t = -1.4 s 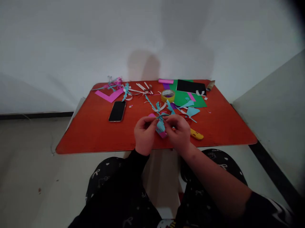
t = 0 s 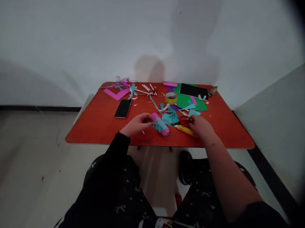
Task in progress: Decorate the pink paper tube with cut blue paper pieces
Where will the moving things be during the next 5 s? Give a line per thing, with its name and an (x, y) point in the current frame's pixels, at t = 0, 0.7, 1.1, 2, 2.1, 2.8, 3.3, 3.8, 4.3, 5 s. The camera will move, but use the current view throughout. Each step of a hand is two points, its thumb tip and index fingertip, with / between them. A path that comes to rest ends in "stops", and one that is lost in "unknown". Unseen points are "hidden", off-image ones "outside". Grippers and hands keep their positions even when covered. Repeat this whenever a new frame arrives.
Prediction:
fringed blue paper piece: (158, 125) (158, 121) (158, 120) (163, 124) (163, 124) (164, 124) (165, 124) (165, 125) (166, 125) (164, 120)
red-handled scissors: (183, 121) (183, 122) (188, 116) (174, 134) stops
left hand: (155, 124)/(153, 122) (156, 119)/(153, 117) (155, 117)/(151, 116) (164, 121)/(160, 120) (163, 121)/(160, 120) (163, 123)/(161, 123) (162, 124)/(161, 124) (163, 124)/(163, 124) (163, 124)/(162, 123) (160, 118)/(157, 116)
right hand: (190, 123)/(189, 120) (186, 124)/(185, 124) (184, 120)/(186, 119) (167, 137)/(173, 143) (167, 136)/(173, 143) (167, 139)/(175, 145) (168, 140)/(177, 146) (168, 138)/(175, 144) (169, 138)/(177, 144) (169, 139)/(173, 143)

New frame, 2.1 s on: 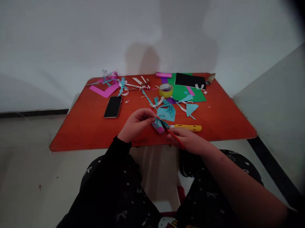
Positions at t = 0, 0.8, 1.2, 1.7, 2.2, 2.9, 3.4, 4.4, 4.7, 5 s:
fringed blue paper piece: (158, 122) (159, 122) (160, 122) (160, 123) (161, 123) (158, 118) (162, 119) stops

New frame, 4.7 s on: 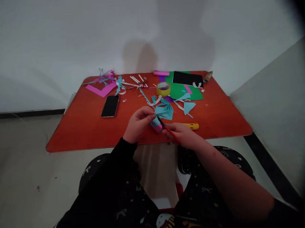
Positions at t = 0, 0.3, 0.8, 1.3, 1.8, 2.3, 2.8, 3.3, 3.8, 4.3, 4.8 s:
fringed blue paper piece: (159, 115) (159, 116) (159, 116) (160, 116) (151, 110) (150, 111) (155, 116) (156, 121) (157, 120) (156, 117) (155, 118)
red-handled scissors: (168, 129) (168, 129) (168, 129) (169, 127) (185, 116) (184, 113) (186, 115) stops
left hand: (156, 117)/(152, 115) (157, 117)/(153, 117) (156, 118)/(153, 117) (156, 116)/(153, 115) (146, 110)/(144, 109) (146, 111)/(144, 110) (154, 113)/(152, 115) (151, 118)/(153, 117) (152, 123)/(153, 118) (150, 120)/(149, 121) (151, 117)/(149, 120)
right hand: (159, 131)/(164, 137) (160, 132)/(163, 137) (160, 134)/(167, 138) (163, 131)/(160, 132) (183, 118)/(185, 120) (183, 113)/(182, 114) (155, 118)/(155, 117) (156, 119)/(156, 119) (156, 123)/(158, 119) (161, 118)/(163, 118) (158, 121)/(158, 124)

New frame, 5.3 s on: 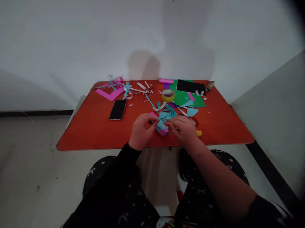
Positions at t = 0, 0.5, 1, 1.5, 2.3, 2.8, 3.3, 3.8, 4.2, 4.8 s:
pink paper tube with blue trim: (160, 125) (160, 125) (158, 124) (160, 125) (160, 120) (160, 119) (160, 119) (161, 120) (161, 120) (158, 119)
fringed blue paper piece: (163, 120) (163, 119) (165, 117) (165, 117) (166, 119) (166, 118) (167, 118) (168, 118) (169, 117) (167, 117)
left hand: (157, 121)/(157, 121) (159, 123)/(157, 123) (154, 117)/(150, 115) (162, 122)/(155, 114) (164, 118)/(158, 109) (163, 118)/(157, 108) (164, 118)/(157, 108) (164, 121)/(159, 108) (164, 121)/(159, 108) (161, 117)/(156, 108)
right hand: (168, 123)/(165, 121) (165, 125)/(162, 119) (168, 118)/(167, 119) (168, 120)/(166, 118) (167, 119)/(166, 118) (168, 118)/(165, 116) (167, 117)/(166, 116) (169, 116)/(167, 117) (170, 116)/(167, 118) (167, 119)/(169, 116)

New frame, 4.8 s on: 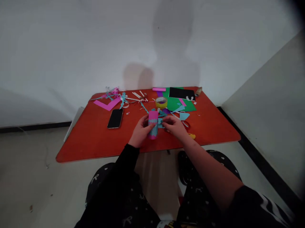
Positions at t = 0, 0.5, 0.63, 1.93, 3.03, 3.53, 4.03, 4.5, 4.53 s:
pink paper tube with blue trim: (153, 125) (148, 126) (143, 121) (143, 121) (145, 122) (144, 125) stops
fringed blue paper piece: (161, 123) (159, 125) (159, 127) (157, 127) (160, 132) (160, 132) hidden hidden hidden
yellow tape roll: (161, 103) (161, 103) (161, 103) (161, 103) (158, 103) (155, 118) (162, 130) (157, 134) (156, 134)
left hand: (155, 123)/(151, 115) (156, 125)/(156, 121) (158, 127)/(158, 124) (154, 128)/(154, 126) (147, 124)/(145, 116) (155, 127)/(148, 109) (157, 135)/(153, 122) (153, 132)/(151, 124) (154, 133)/(151, 124)
right hand: (161, 124)/(163, 122) (160, 126)/(161, 125) (160, 126)/(161, 125) (158, 130)/(159, 128) (160, 103)/(160, 104) (165, 116)/(162, 115) (167, 121)/(158, 123) (159, 133)/(157, 123) (158, 133)/(157, 123)

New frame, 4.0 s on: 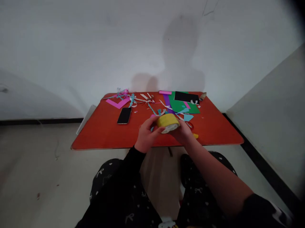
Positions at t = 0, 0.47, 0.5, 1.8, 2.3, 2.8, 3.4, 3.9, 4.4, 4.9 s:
yellow tape roll: (168, 124) (163, 127) (163, 127) (165, 121) (165, 121) (164, 124) (165, 124) (165, 120) (166, 120) (167, 120)
right hand: (172, 117)/(164, 119) (165, 127)/(163, 119) (164, 128)/(163, 120) (171, 126)/(172, 116) (171, 130)/(172, 118) (171, 131)/(170, 120) (171, 132)/(172, 121) (165, 132)/(167, 130) stops

